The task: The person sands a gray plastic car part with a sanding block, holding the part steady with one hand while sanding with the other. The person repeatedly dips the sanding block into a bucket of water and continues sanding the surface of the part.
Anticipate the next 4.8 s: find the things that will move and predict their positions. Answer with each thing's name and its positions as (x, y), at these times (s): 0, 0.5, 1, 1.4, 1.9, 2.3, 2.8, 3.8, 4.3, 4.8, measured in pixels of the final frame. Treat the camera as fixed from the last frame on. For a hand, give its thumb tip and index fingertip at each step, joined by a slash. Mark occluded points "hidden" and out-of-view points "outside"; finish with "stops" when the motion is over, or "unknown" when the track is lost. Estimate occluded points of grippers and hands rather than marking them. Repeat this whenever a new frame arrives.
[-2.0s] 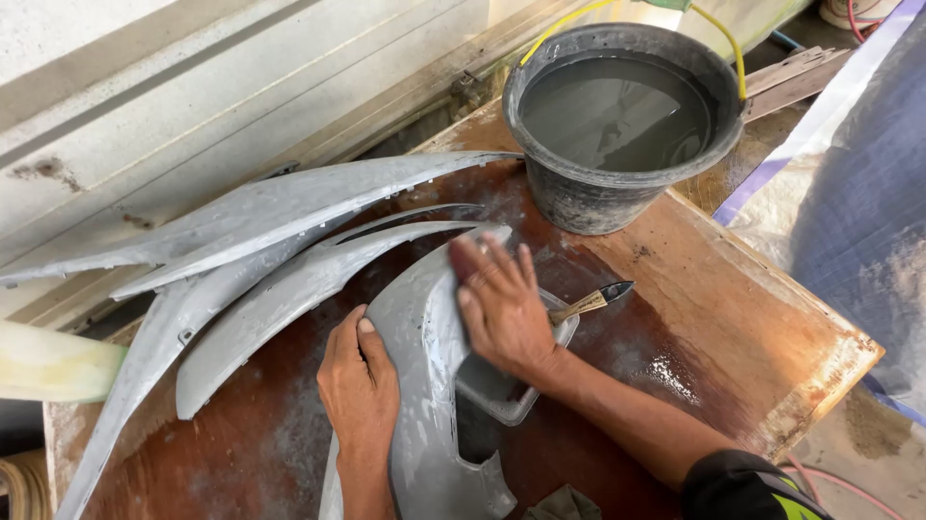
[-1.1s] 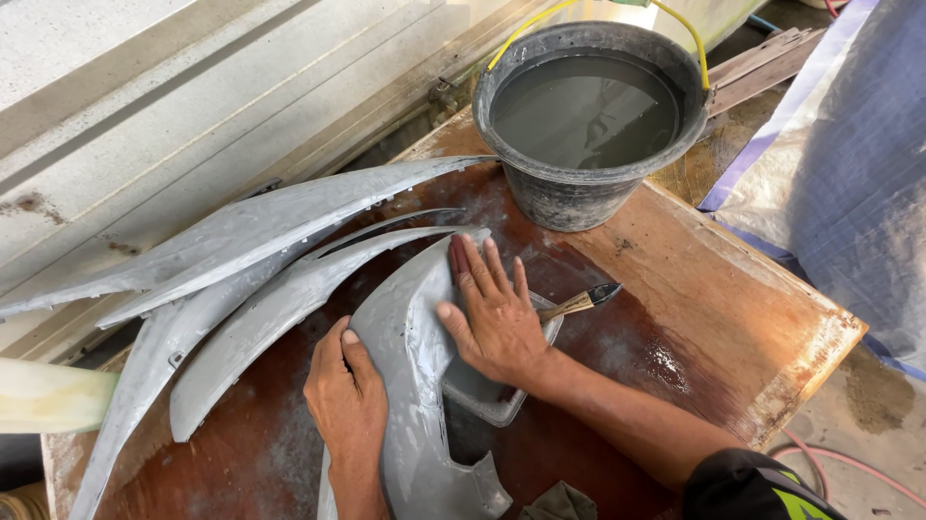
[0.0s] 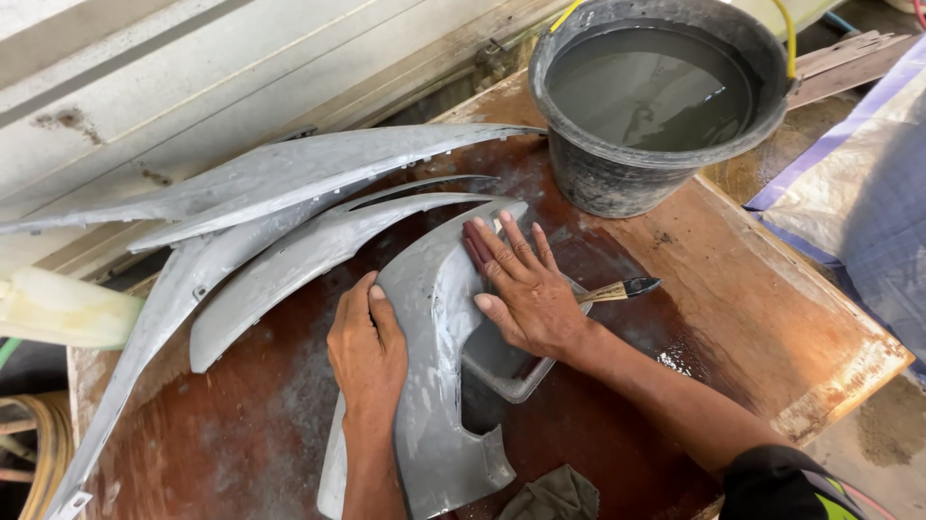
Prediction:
gray plastic body panel: (427, 347) (418, 348) (414, 352) (397, 376) (396, 379) (396, 371) (393, 371) (371, 388) (369, 396) (357, 397)
maroon sanding block: (476, 243) (463, 278) (458, 301) (456, 346) (455, 352) (453, 404) (448, 418) (406, 355) (397, 366) (408, 386)
left hand: (370, 288)/(373, 274) (370, 284)/(374, 270) (373, 287)/(376, 272) (363, 291)/(367, 275) (359, 290)/(363, 274) (350, 292)/(372, 287) (346, 292)/(364, 315) (328, 373)/(343, 392) (328, 395)/(343, 416) (324, 400)/(341, 419)
right hand: (478, 299)/(469, 239) (476, 343)/(455, 276) (477, 364)/(448, 297) (478, 403)/(442, 341) (479, 400)/(446, 346) (477, 449)/(450, 404) (465, 449)/(442, 421) (419, 379)/(401, 353) (406, 394)/(395, 364) (414, 412)/(408, 385)

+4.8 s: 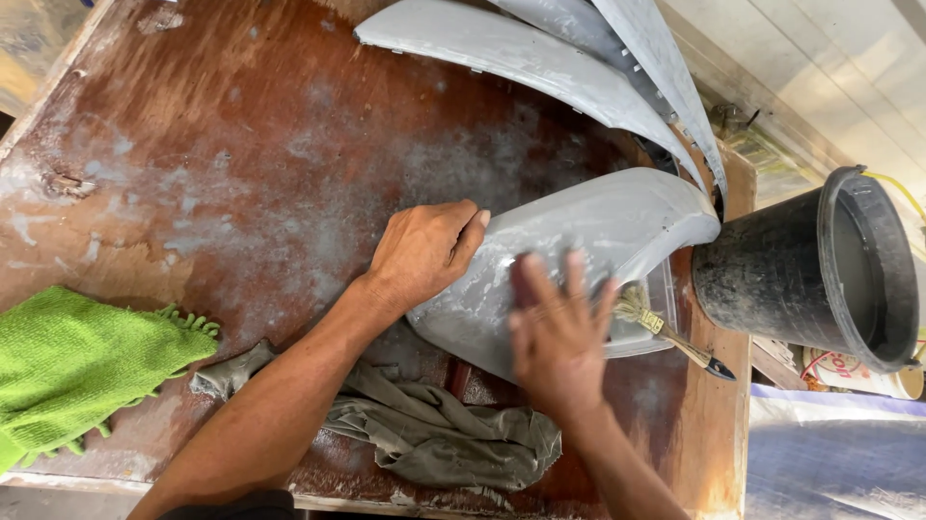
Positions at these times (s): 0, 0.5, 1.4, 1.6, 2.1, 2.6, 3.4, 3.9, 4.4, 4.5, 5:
gray plastic body panel: (541, 260) (546, 260) (548, 259) (552, 260) (553, 261) (573, 263) (573, 263) (573, 263) (548, 260) (546, 258) (541, 254)
maroon sanding block: (524, 283) (520, 295) (568, 285) (530, 305) (545, 307) (614, 321) (678, 296) (724, 278) (615, 222) (595, 233) (620, 218)
left hand: (480, 219)/(458, 244) (478, 223)/(460, 243) (477, 223)/(459, 240) (475, 221)/(460, 237) (476, 222)/(463, 235) (540, 282)/(563, 259) (627, 363)/(599, 314) (655, 335)/(646, 311) (467, 230)/(459, 219) (467, 229)/(457, 229) (462, 223)/(458, 226)
right hand: (514, 307)/(515, 280) (514, 322)/(512, 284) (555, 306)/(553, 267) (535, 323)/(521, 327) (545, 329)/(532, 319) (605, 349)/(605, 314) (623, 312)/(620, 315) (726, 310)/(723, 283) (611, 246)/(611, 224) (586, 259)/(583, 236) (608, 241)/(603, 236)

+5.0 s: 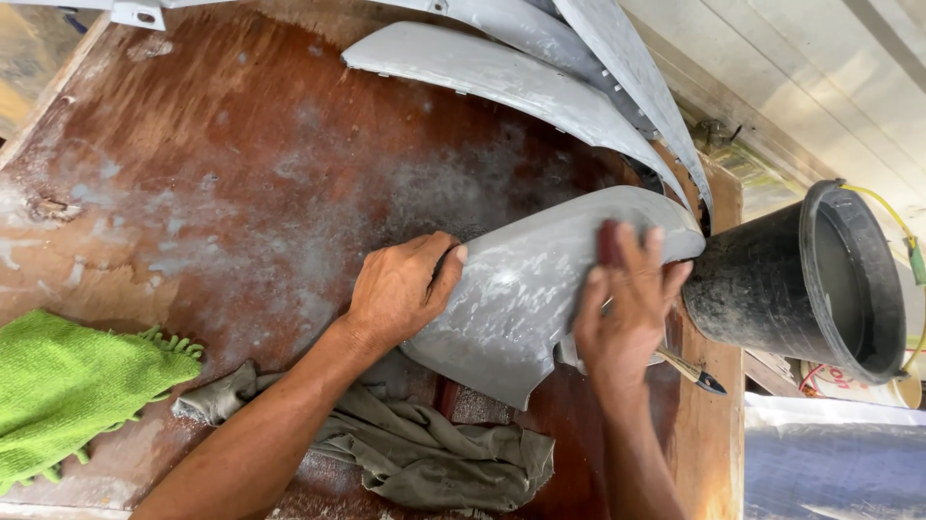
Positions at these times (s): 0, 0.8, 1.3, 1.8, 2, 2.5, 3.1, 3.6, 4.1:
maroon sanding block: (609, 244) (576, 232) (541, 224) (500, 240) (498, 242) (518, 251) (476, 295) (473, 307) (480, 323)
left hand: (458, 253)/(453, 255) (452, 252)/(454, 246) (431, 244)/(452, 218) (408, 237)/(443, 211) (404, 235)/(442, 212) (403, 231)/(448, 220) (413, 231)/(457, 236) (425, 234)/(450, 243) (453, 254)/(456, 239)
right hand: (599, 267)/(594, 261) (556, 244)/(561, 239) (536, 242)/(532, 238) (498, 260)/(496, 264) (496, 265)/(492, 263) (501, 275)/(505, 256) (476, 318)/(470, 303) (474, 337)/(472, 302) (478, 347)/(472, 322)

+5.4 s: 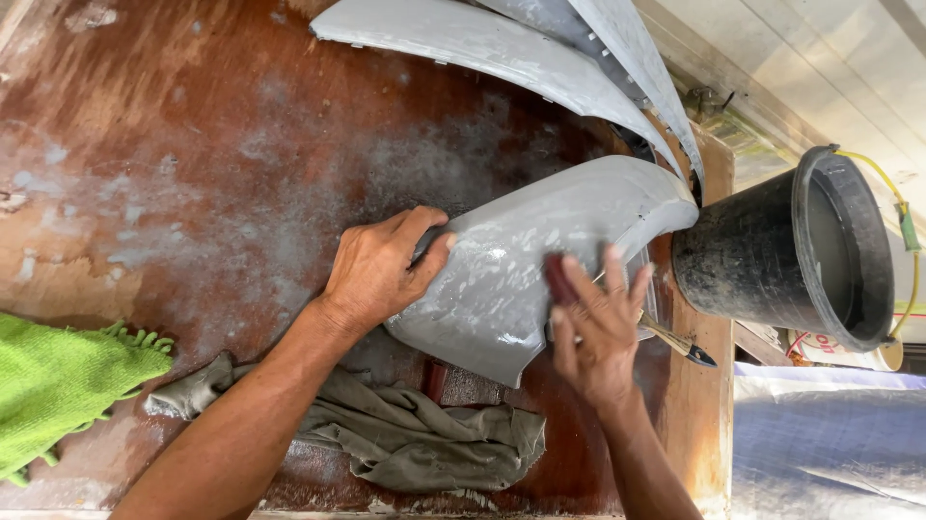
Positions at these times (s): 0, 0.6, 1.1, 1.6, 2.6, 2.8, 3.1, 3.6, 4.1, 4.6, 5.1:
maroon sanding block: (558, 279) (494, 363) (470, 368) (454, 358) (544, 324) (515, 362) (550, 312) (562, 280) (564, 252) (525, 247) (489, 240)
left hand: (444, 240)/(437, 221) (445, 240)/(437, 223) (447, 240)/(438, 227) (450, 241)/(438, 226) (454, 239)/(454, 227) (454, 240)/(452, 227) (456, 238)/(453, 226) (453, 239)/(450, 227) (444, 233)/(447, 231) (429, 223)/(440, 231) (369, 167)/(438, 212)
right hand: (558, 298)/(542, 297) (505, 385)/(492, 376) (487, 384)/(470, 377) (474, 376)/(453, 355) (548, 347)/(537, 321) (520, 379)/(506, 363) (554, 334)/(543, 306) (559, 305)/(551, 278) (559, 276)/(556, 251) (521, 269)/(518, 262) (483, 262)/(481, 258)

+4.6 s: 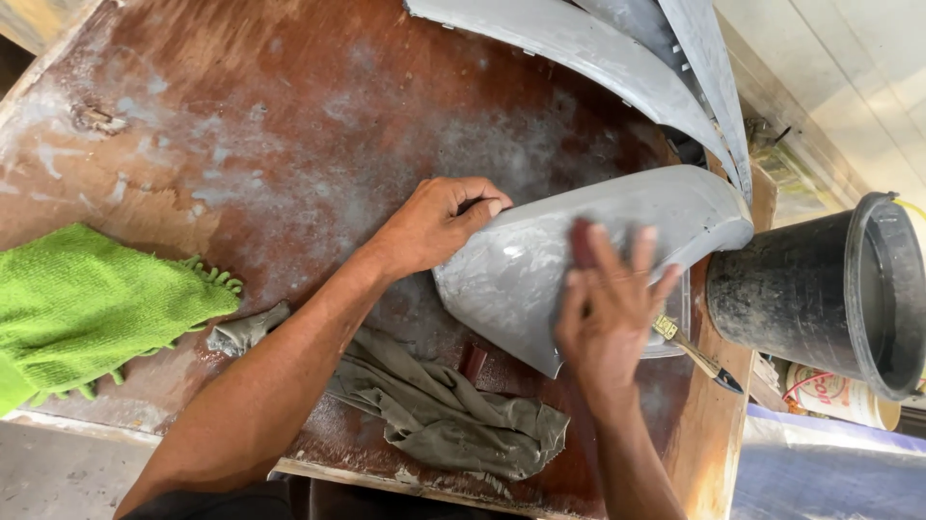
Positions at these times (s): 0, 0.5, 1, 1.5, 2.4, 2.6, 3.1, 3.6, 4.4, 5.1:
gray plastic body panel: (572, 253) (573, 256) (574, 254) (570, 255) (575, 257) (565, 258) (570, 258) (576, 256) (591, 252) (582, 254)
maroon sanding block: (582, 244) (548, 233) (522, 234) (528, 233) (483, 242) (576, 212) (435, 272) (442, 297) (485, 291) (557, 244)
left hand: (496, 207)/(504, 217) (450, 145)/(501, 199) (446, 142)/(500, 194) (442, 143)/(498, 195) (443, 144)/(496, 180) (445, 136)/(501, 177) (450, 144)/(503, 192) (457, 155)/(508, 211) (473, 167)/(508, 219) (467, 161)/(509, 219)
right hand: (576, 265)/(571, 259) (540, 253)/(537, 250) (517, 259)/(516, 258) (523, 258)/(520, 260) (483, 262)/(477, 254) (567, 229)/(562, 221) (441, 283)/(434, 269) (456, 314)/(445, 303) (479, 313)/(474, 291) (540, 269)/(538, 265)

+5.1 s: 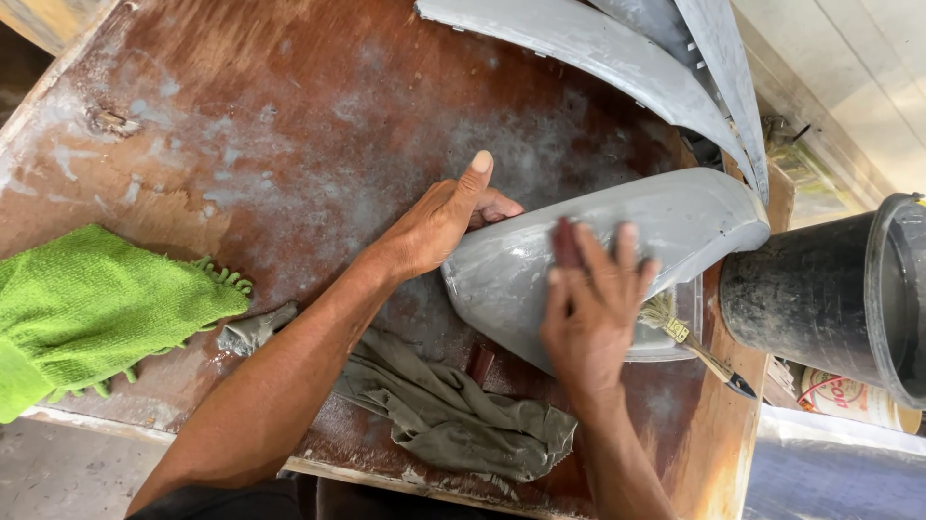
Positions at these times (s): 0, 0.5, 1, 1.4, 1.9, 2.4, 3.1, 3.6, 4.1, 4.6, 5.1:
maroon sanding block: (566, 246) (537, 242) (521, 246) (458, 265) (481, 259) (516, 284) (483, 319) (479, 331) (496, 347) (519, 370) (545, 363)
left hand: (480, 160)/(518, 219) (477, 159)/(519, 220) (467, 156)/(510, 189) (463, 155)/(504, 183) (463, 157)/(507, 187) (518, 212)/(517, 217) (510, 216)/(506, 218) (509, 218)/(509, 218) (509, 215)/(510, 215) (511, 216)/(510, 212) (507, 211)/(513, 220)
right hand: (548, 269)/(546, 265) (529, 266)/(528, 271) (513, 270)/(511, 275) (455, 283)/(451, 276) (480, 281)/(478, 272) (505, 304)/(506, 293) (494, 345)/(485, 318) (495, 351)/(479, 329) (513, 364)/(498, 350) (534, 385)/(529, 392) (556, 373)/(543, 366)

